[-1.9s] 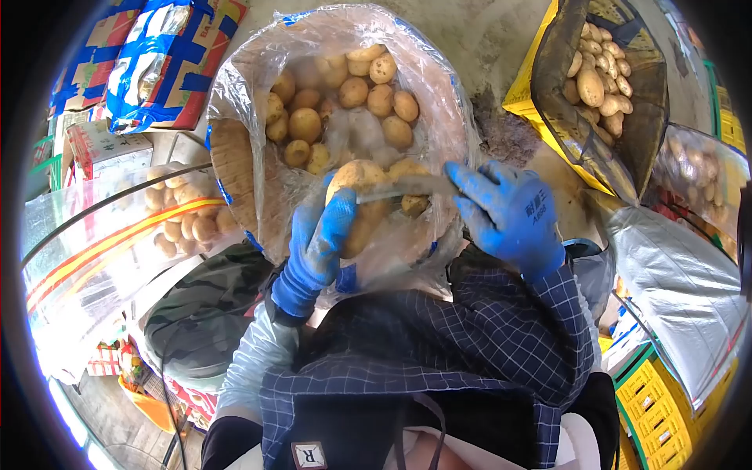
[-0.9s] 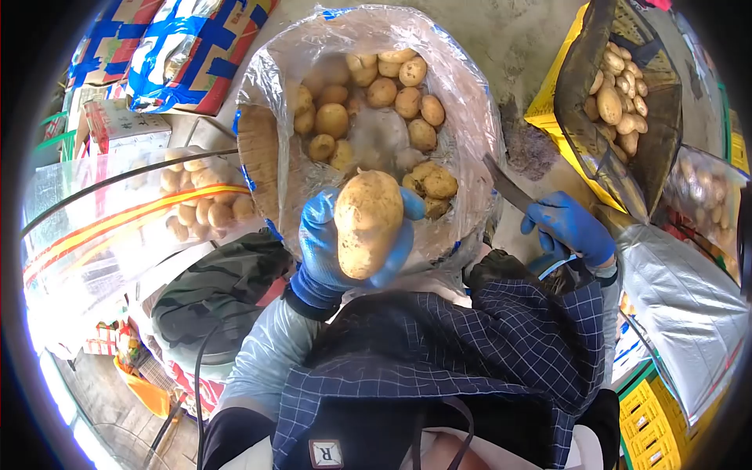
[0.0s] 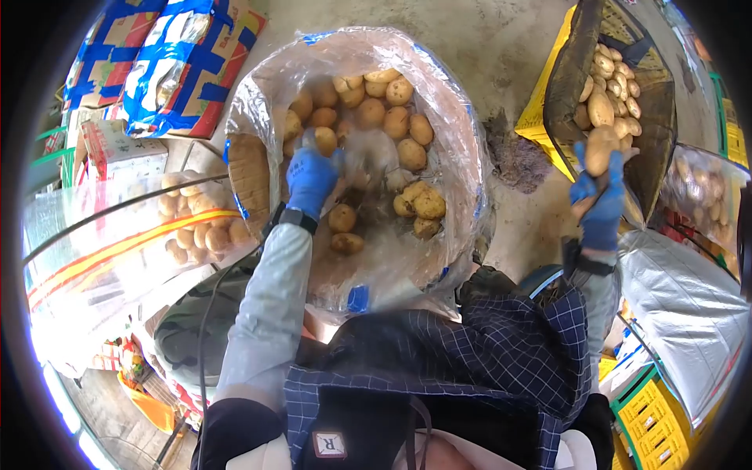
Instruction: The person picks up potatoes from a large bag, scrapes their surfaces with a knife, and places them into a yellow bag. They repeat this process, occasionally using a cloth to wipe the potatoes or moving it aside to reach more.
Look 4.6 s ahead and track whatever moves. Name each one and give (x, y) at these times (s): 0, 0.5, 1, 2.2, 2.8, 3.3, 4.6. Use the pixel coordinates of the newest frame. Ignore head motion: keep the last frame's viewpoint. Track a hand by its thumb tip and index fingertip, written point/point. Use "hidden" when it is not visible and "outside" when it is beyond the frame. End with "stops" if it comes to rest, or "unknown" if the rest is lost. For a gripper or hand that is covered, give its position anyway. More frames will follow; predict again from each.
knife with a wooden handle: (593, 195) (543, 143) (479, 159) (403, 212) (407, 227) (430, 198) (419, 215)
large oval potato with a crack: (323, 141) (348, 154) (411, 221) (349, 216) (360, 225) (381, 239) (373, 233)
left hand: (341, 153)/(313, 129) (354, 175)/(335, 139) (388, 276)/(371, 178) (370, 250)/(338, 188) (379, 262)/(351, 196) (393, 279)/(366, 199) (395, 264)/(355, 196)
right hand: (614, 155)/(589, 142) (504, 161)/(490, 138) (456, 219)/(438, 183) (450, 224)/(432, 181) (458, 225)/(438, 190) (451, 216)/(444, 188) (434, 243)/(441, 218)

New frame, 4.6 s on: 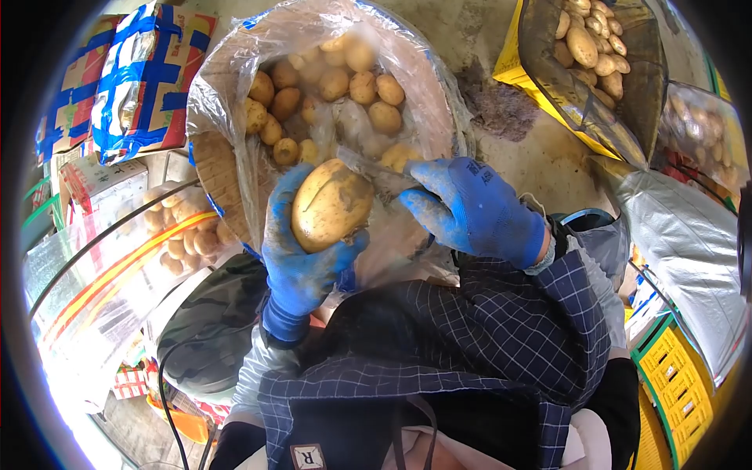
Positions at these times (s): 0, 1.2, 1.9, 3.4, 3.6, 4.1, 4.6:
knife with a wooden handle: (385, 177) (389, 177) (418, 164) (482, 112) (475, 110) (497, 133) hidden
large oval potato with a crack: (331, 206) (326, 202) (345, 203) (439, 114) (435, 110) (466, 107) hidden
pale oval potato: (286, 152) (286, 152) (286, 152) (286, 152) (313, 147) (326, 149) hidden
left hand: (365, 235)/(311, 170) (357, 225)/(305, 175) (353, 213)/(329, 173) (308, 149)/(299, 140) (315, 163)/(298, 150) (322, 165)/(299, 147) (245, 290)/(218, 209)
right hand: (407, 205)/(411, 176) (412, 203)/(412, 178) (402, 198)/(400, 176) (451, 117)/(424, 130) (444, 111)/(419, 125) (487, 111)/(445, 116) unknown

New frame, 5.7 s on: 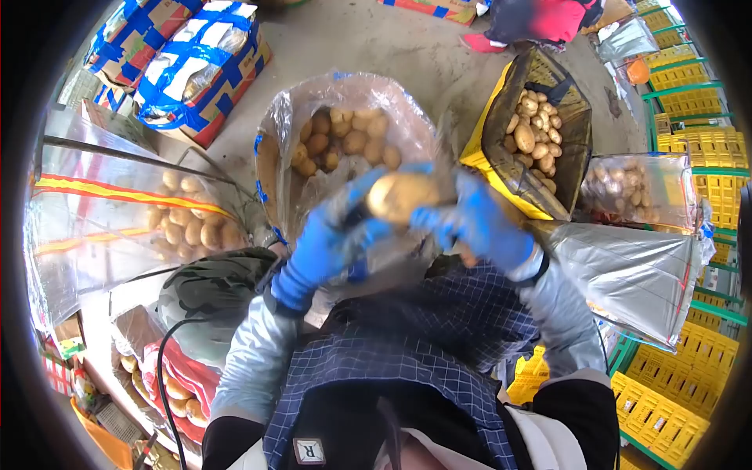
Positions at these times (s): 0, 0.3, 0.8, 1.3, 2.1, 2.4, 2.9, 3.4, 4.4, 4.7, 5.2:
knife with a wooden handle: (447, 188) (511, 152) (448, 168) (427, 189) (529, 160) (487, 116) (412, 134) (481, 184) (432, 174) (435, 165) (493, 173)
pale oval potato: (402, 196) (482, 140) (424, 148) (410, 153) (537, 131) hidden hidden hidden hidden hidden hidden
muddy oval potato: hidden (365, 131) (365, 131) (365, 131) (363, 130) (363, 130) (379, 132) (369, 167) (416, 156) (414, 157) (493, 140)
left hand: (379, 220)/(376, 174) (374, 193)/(369, 167) (428, 189)/(413, 144) (414, 196)/(398, 149) (367, 144)/(352, 136) (356, 128)/(355, 125) (355, 116)/(386, 126) (360, 158)/(365, 157) (416, 159)/(413, 138) (409, 149)/(409, 143) (406, 164)/(405, 166)
right hand: (417, 211)/(412, 179) (491, 147)/(482, 146) (440, 185)/(432, 147) (429, 201)/(429, 174) (536, 136)/(524, 135) (471, 114)/(461, 111) (411, 141)/(415, 122) (472, 192)/(487, 184) (436, 181)/(441, 183) (440, 178)/(446, 171) (505, 146)/(483, 152)

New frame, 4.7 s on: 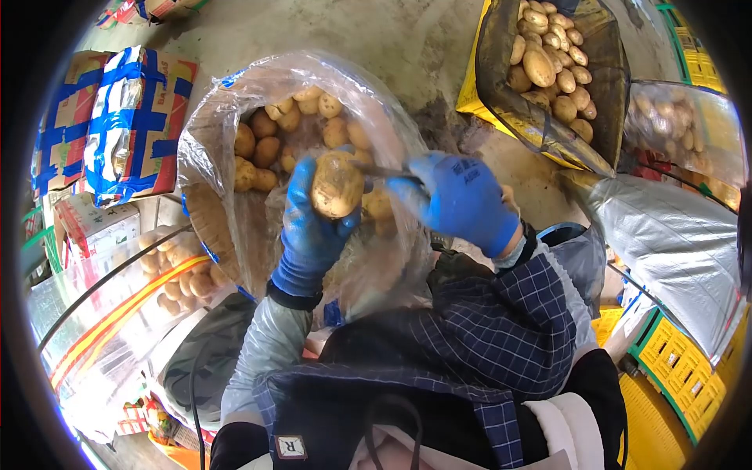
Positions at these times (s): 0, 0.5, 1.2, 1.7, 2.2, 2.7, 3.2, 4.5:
knife with a wooden handle: (385, 173) (490, 159) (433, 91) (470, 145) (493, 110) (408, 116) (524, 137) (418, 142)
muddy oval potato: (336, 184) (479, 114) hidden hidden hidden hidden hidden hidden
smooth yellow potato: hidden hidden (281, 131) (450, 93) hidden hidden hidden hidden
smooth oval potato: hidden hidden hidden hidden hidden (314, 138) (537, 80) hidden
left hand: (320, 179)/(334, 151) (347, 175)/(357, 168) (247, 131)/(300, 122) (299, 121)/(299, 118) (320, 98)/(298, 89) (288, 116)/(333, 131) (331, 131)/(321, 123) (374, 188)/(365, 138)
right hand: (398, 194)/(407, 175) (503, 110)/(468, 121) (392, 112)/(383, 99) (474, 105)/(453, 100) (495, 82)/(469, 68) (375, 149)/(371, 99) (557, 83)/(530, 79) (383, 178)/(382, 156)

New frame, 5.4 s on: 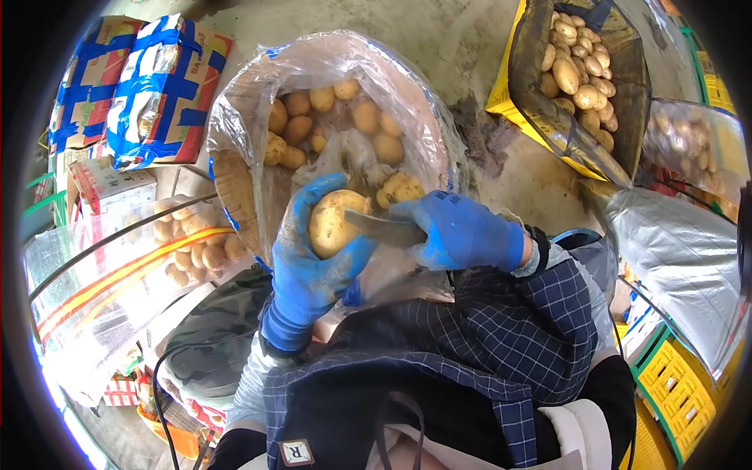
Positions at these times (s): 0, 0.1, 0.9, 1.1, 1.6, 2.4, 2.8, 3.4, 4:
knife with a wooden handle: (388, 229) (388, 229) (417, 174) (435, 171) (537, 129) (419, 140) (446, 130) (468, 136) (464, 138)
round yellow potato: (340, 223) (341, 224) (357, 216) (400, 202) (512, 108) hidden hidden hidden hidden
tan potato with dark spots: (365, 115) (365, 115) (365, 115) (365, 115) (371, 131) (381, 159) (399, 157) (419, 147) (415, 141)
left hand: (366, 241)/(337, 183) (367, 241)/(337, 184) (372, 235)/(357, 168) (378, 195)/(377, 159) (379, 122)/(371, 101) (368, 166)/(371, 130) (365, 141)/(377, 138) (390, 152)/(390, 134) (399, 140)/(405, 120)
right hand: (415, 246)/(391, 213) (413, 247)/(391, 215) (387, 220)/(376, 195) (406, 205)/(388, 180) (540, 104)/(509, 95) (399, 176)/(386, 128) (412, 181)/(397, 133) (438, 174)/(417, 128) (431, 168)/(422, 122)

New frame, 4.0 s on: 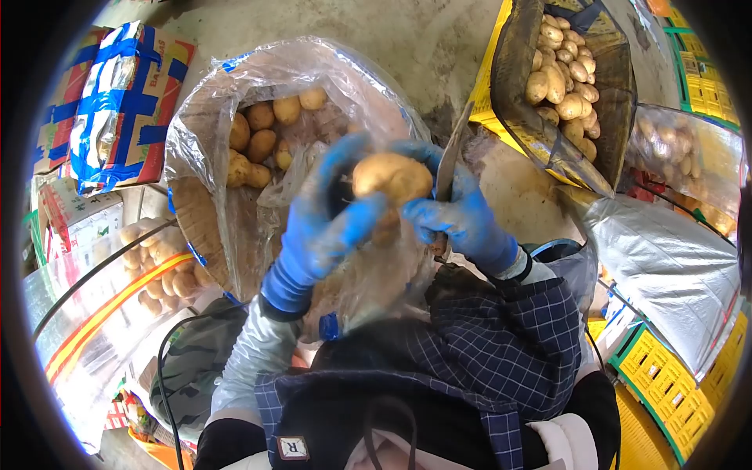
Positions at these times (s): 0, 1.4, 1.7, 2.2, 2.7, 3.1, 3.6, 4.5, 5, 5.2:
knife with a wooden handle: (448, 174) (466, 155) (400, 226) (422, 196) (415, 187) (464, 233) (551, 163) (340, 211) (362, 193) (369, 203)
golden oval potato: hidden (347, 211) (345, 237) (330, 244) (355, 238) (418, 179) hidden hidden hidden hidden
muddy oblong potato: hidden hidden hidden hidden hidden (373, 222) (348, 239) (298, 275) (325, 275) (319, 282)
left hand: (373, 182)/(379, 152) (328, 176)/(369, 184) (337, 232)/(312, 173) (281, 200)/(347, 214) (317, 213)/(315, 193) (252, 182)/(242, 176) (371, 220)/(380, 190) (255, 238)/(307, 229) (281, 249)/(324, 232) (276, 252)/(323, 225)
right hand: (409, 211)/(399, 152) (425, 180)/(420, 162) (380, 265)/(362, 200) (375, 235)/(368, 190) (378, 252)/(367, 214) (462, 169)/(449, 181) (565, 124)/(539, 106) (383, 250)/(362, 210) (396, 216)/(380, 180) (395, 225)/(381, 184)

